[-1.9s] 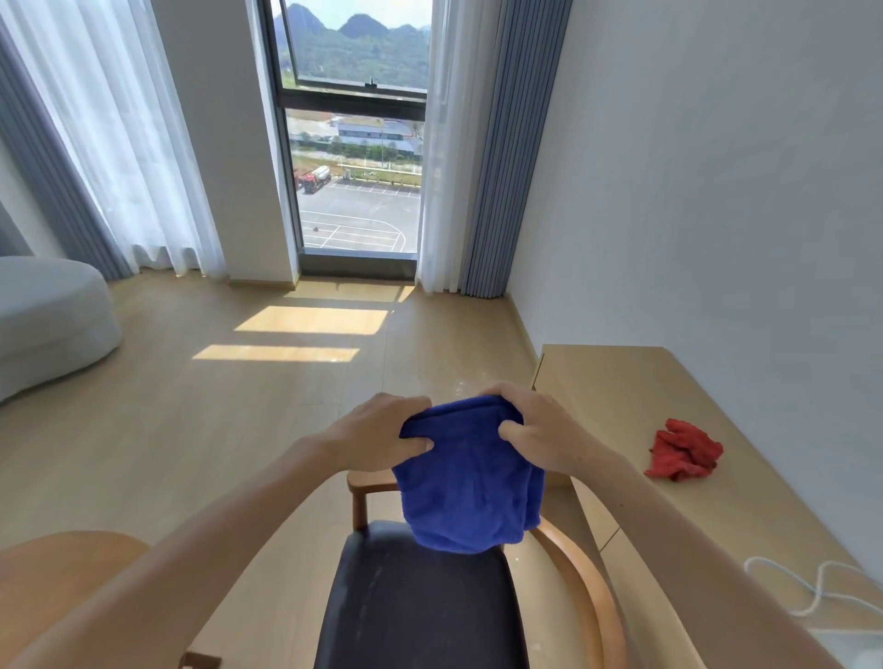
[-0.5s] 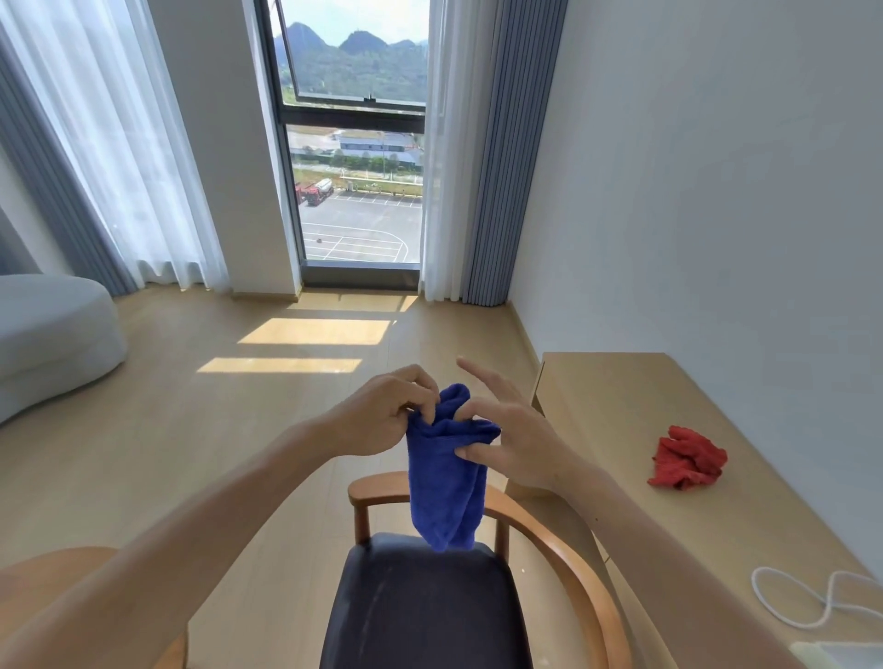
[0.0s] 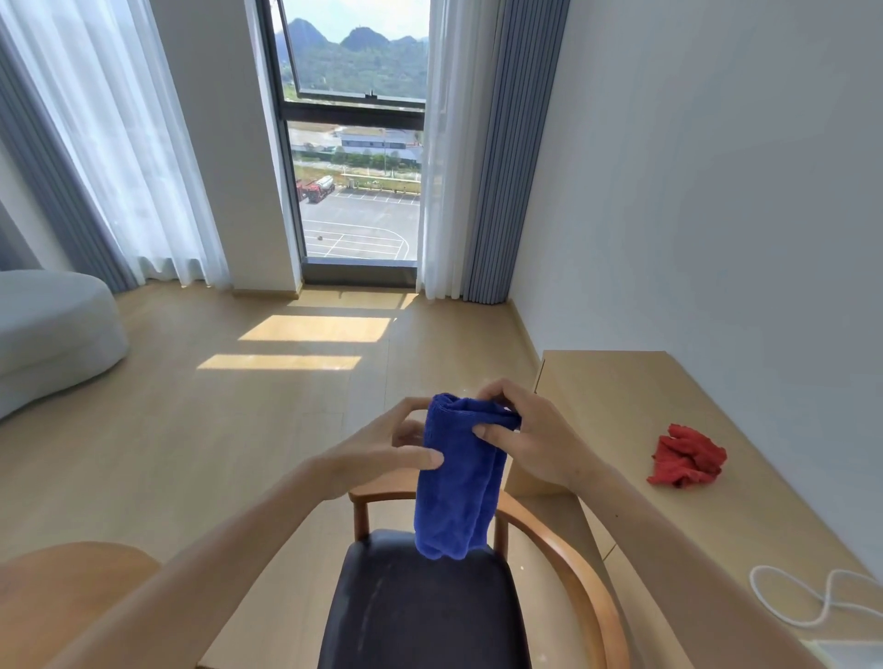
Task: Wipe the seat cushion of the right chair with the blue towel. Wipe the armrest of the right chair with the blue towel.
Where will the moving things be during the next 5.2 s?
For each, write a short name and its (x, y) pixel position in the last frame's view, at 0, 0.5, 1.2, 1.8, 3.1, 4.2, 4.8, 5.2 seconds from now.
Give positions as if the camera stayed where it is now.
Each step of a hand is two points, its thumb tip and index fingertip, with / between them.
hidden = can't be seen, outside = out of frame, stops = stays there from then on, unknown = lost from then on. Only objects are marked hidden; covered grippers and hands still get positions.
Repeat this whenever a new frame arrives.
blue towel: (459, 473) (450, 494) (440, 576) (392, 490) (480, 486) (530, 523) (489, 495) (563, 561)
left hand: (447, 457)/(448, 408) (433, 485)/(444, 479) (421, 549)/(414, 518) (385, 460)/(389, 454) (367, 457)/(370, 474) (462, 495)/(461, 473) (451, 507)/(458, 475) (455, 503)/(462, 471)
right hand: (476, 423)/(472, 408) (500, 472)/(492, 407) (448, 561)/(444, 532) (394, 509)/(403, 465) (469, 479)/(480, 471) (519, 526)/(538, 510) (478, 502)/(493, 481) (550, 563)/(578, 549)

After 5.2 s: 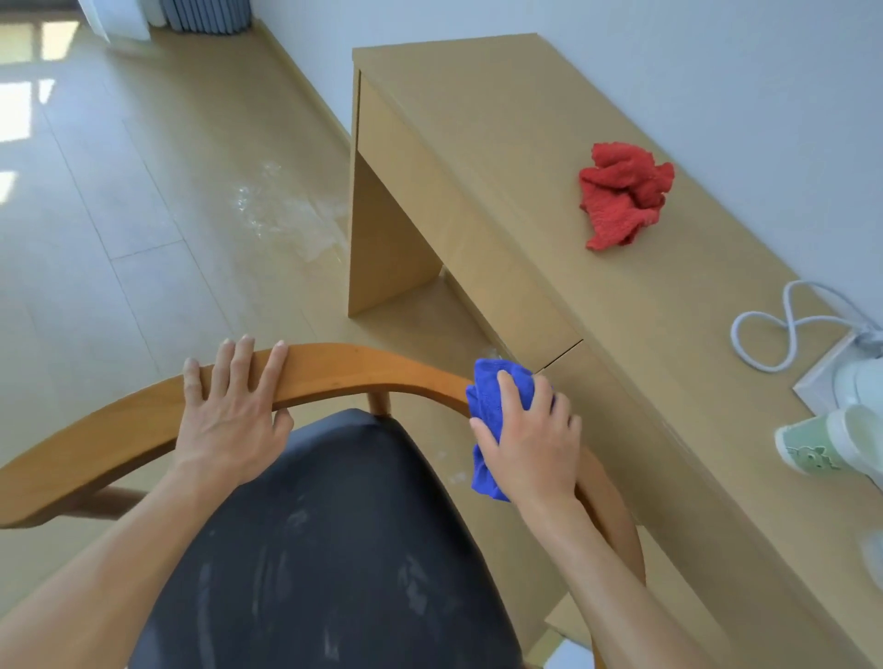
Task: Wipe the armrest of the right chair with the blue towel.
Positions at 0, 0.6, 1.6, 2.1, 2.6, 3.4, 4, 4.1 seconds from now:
blue towel: (497, 417) (502, 420) (613, 604) outside outside outside outside outside
left hand: (284, 407)/(274, 343) (290, 409)/(279, 341) (567, 523)/(638, 477) (574, 619)/(648, 590) outside/(635, 648) outside/(622, 645) outside/(622, 646) outside/(624, 648)
right hand: (479, 428)/(513, 390) (490, 426)/(518, 377) (599, 592)/(670, 587) outside outside outside outside outside

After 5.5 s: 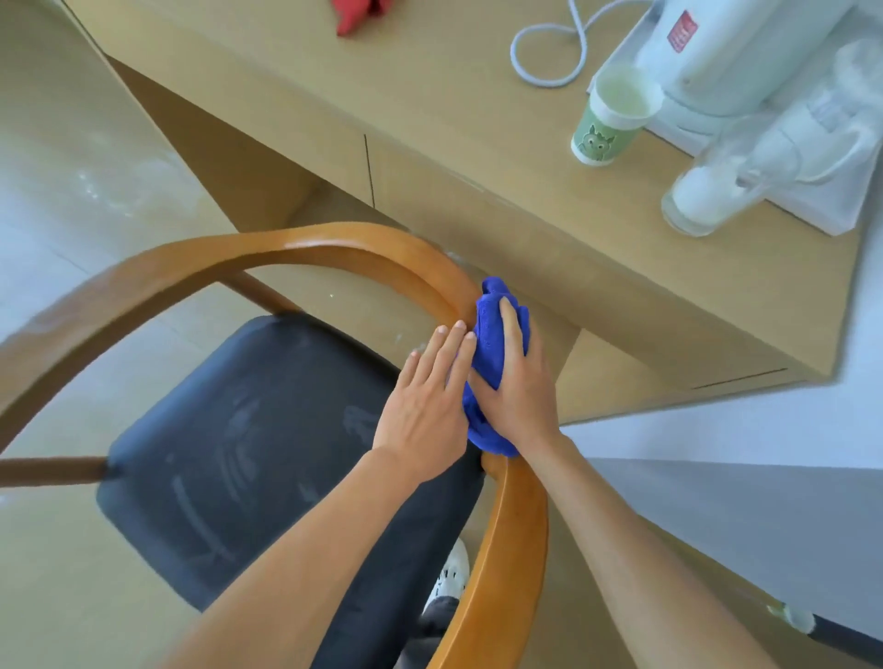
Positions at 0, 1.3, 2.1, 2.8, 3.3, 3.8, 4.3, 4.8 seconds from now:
blue towel: (493, 361) (487, 307) (549, 490) (529, 417) (527, 668) (541, 629) outside outside
left hand: (453, 396)/(464, 333) (444, 281)/(427, 243) (497, 314)/(445, 257) (478, 321)/(452, 265) (507, 408)/(494, 340) (522, 555)/(529, 485) (535, 564)/(535, 489) (536, 599)/(542, 527)
right hand: (465, 360)/(505, 299) (477, 278)/(463, 247) (545, 466)/(532, 425) (514, 384)/(512, 360) (524, 630)/(552, 590) (549, 583)/(569, 548) outside outside/(549, 629)

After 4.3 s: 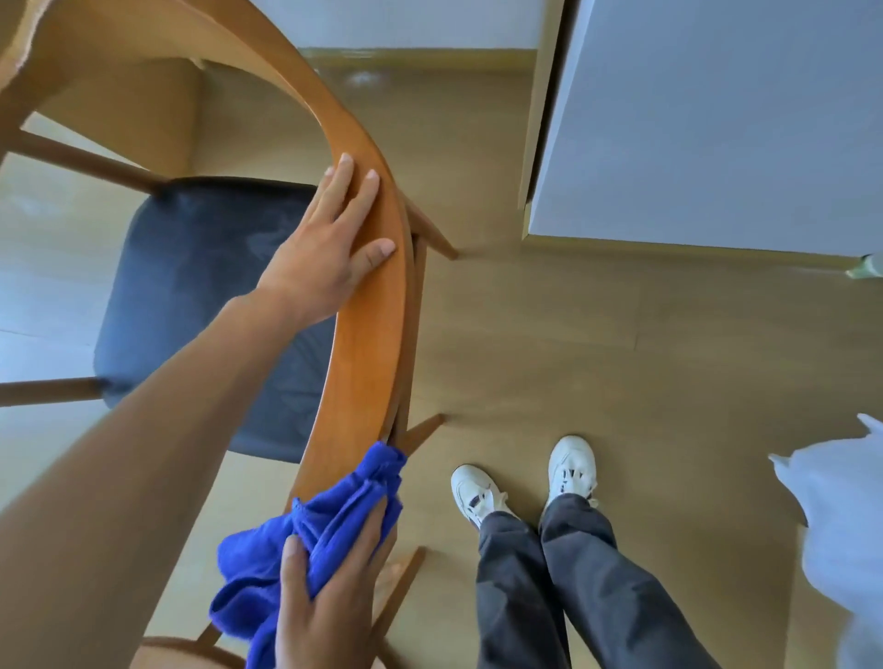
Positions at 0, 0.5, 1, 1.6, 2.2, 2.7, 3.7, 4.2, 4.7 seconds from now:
blue towel: (310, 552) (381, 389) (290, 592) (399, 330) (407, 227) (348, 108) outside outside outside
left hand: (393, 241)/(370, 169) (398, 270)/(380, 197) (406, 268)/(387, 199) (369, 264)/(390, 199) (345, 211)/(371, 196) outside outside outside outside
right hand: (282, 532)/(360, 467) (385, 349)/(422, 292) (297, 524)/(366, 462) (399, 265)/(397, 230) (375, 164)/(376, 141) (325, 85)/(304, 35) outside outside/(19, 10) outside

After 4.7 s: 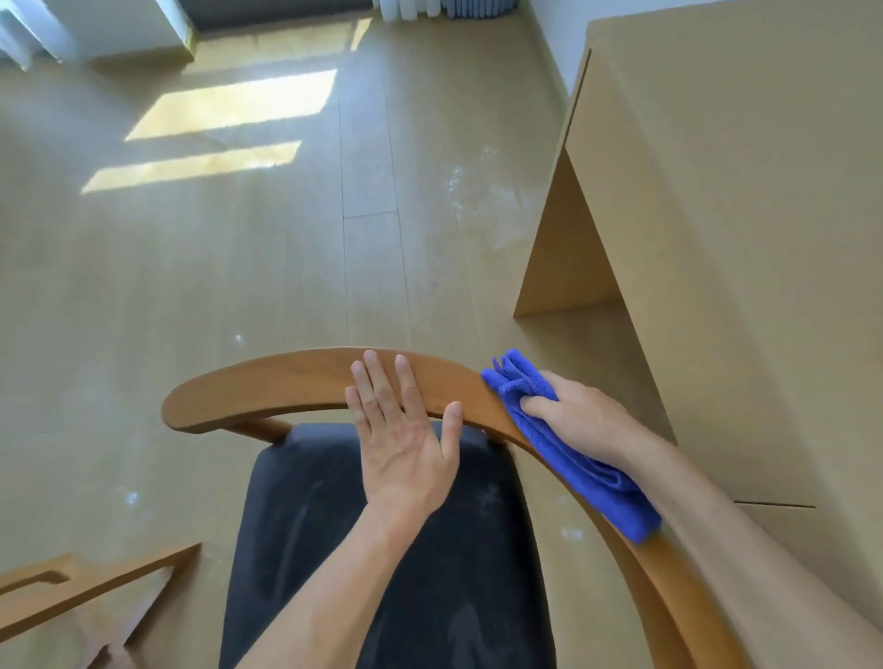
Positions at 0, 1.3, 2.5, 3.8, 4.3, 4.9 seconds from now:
blue towel: (568, 448) (252, 357) outside hidden hidden outside
left hand: (450, 402)/(390, 356) (322, 420)/(294, 382) (412, 620)/(454, 602) unknown
right hand: (523, 396)/(507, 395) (218, 371)/(196, 358) outside/(458, 598) unknown

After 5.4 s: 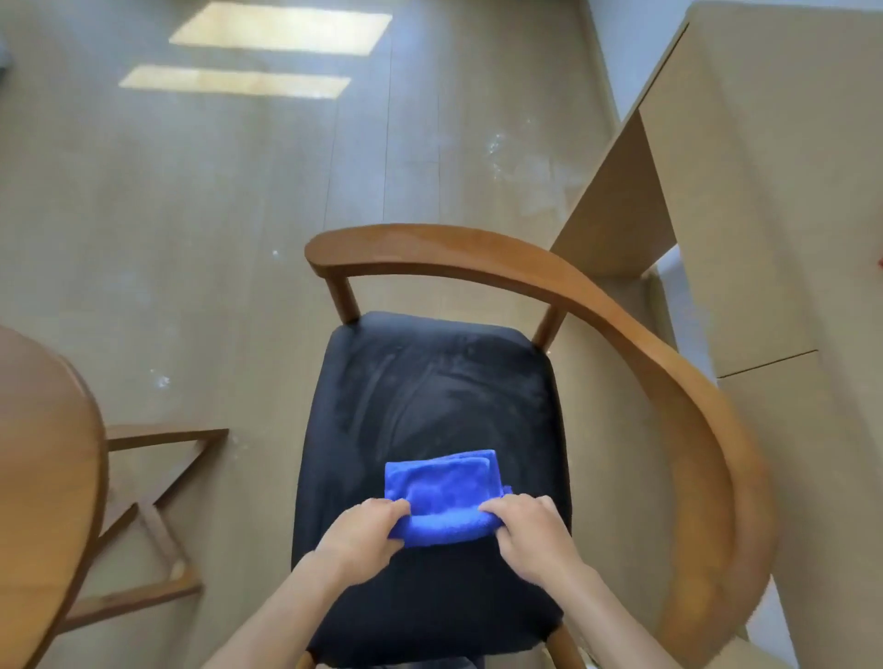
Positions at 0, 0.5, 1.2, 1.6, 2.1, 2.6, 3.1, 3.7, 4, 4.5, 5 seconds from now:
blue towel: (444, 497) (434, 485) (435, 488) (544, 387) (368, 369) (469, 343) (405, 353) (499, 373) (395, 555) (502, 385) (507, 630)
left hand: (399, 532)/(399, 522) (389, 458)/(390, 444) (360, 447)/(358, 435) (357, 445)/(356, 431) (362, 454)/(356, 432) (364, 453)/(357, 434) (363, 461)/(356, 434) (364, 475)/(352, 451) (335, 483)/(348, 439) stops
right hand: (502, 514)/(476, 501) (459, 525)/(434, 484) (451, 496)/(416, 490) (534, 393)/(532, 364) (361, 387)/(351, 363) (475, 358)/(469, 332) (393, 373)/(400, 342) (497, 389)/(497, 359) (397, 567)/(376, 556) (527, 408)/(502, 383) outside

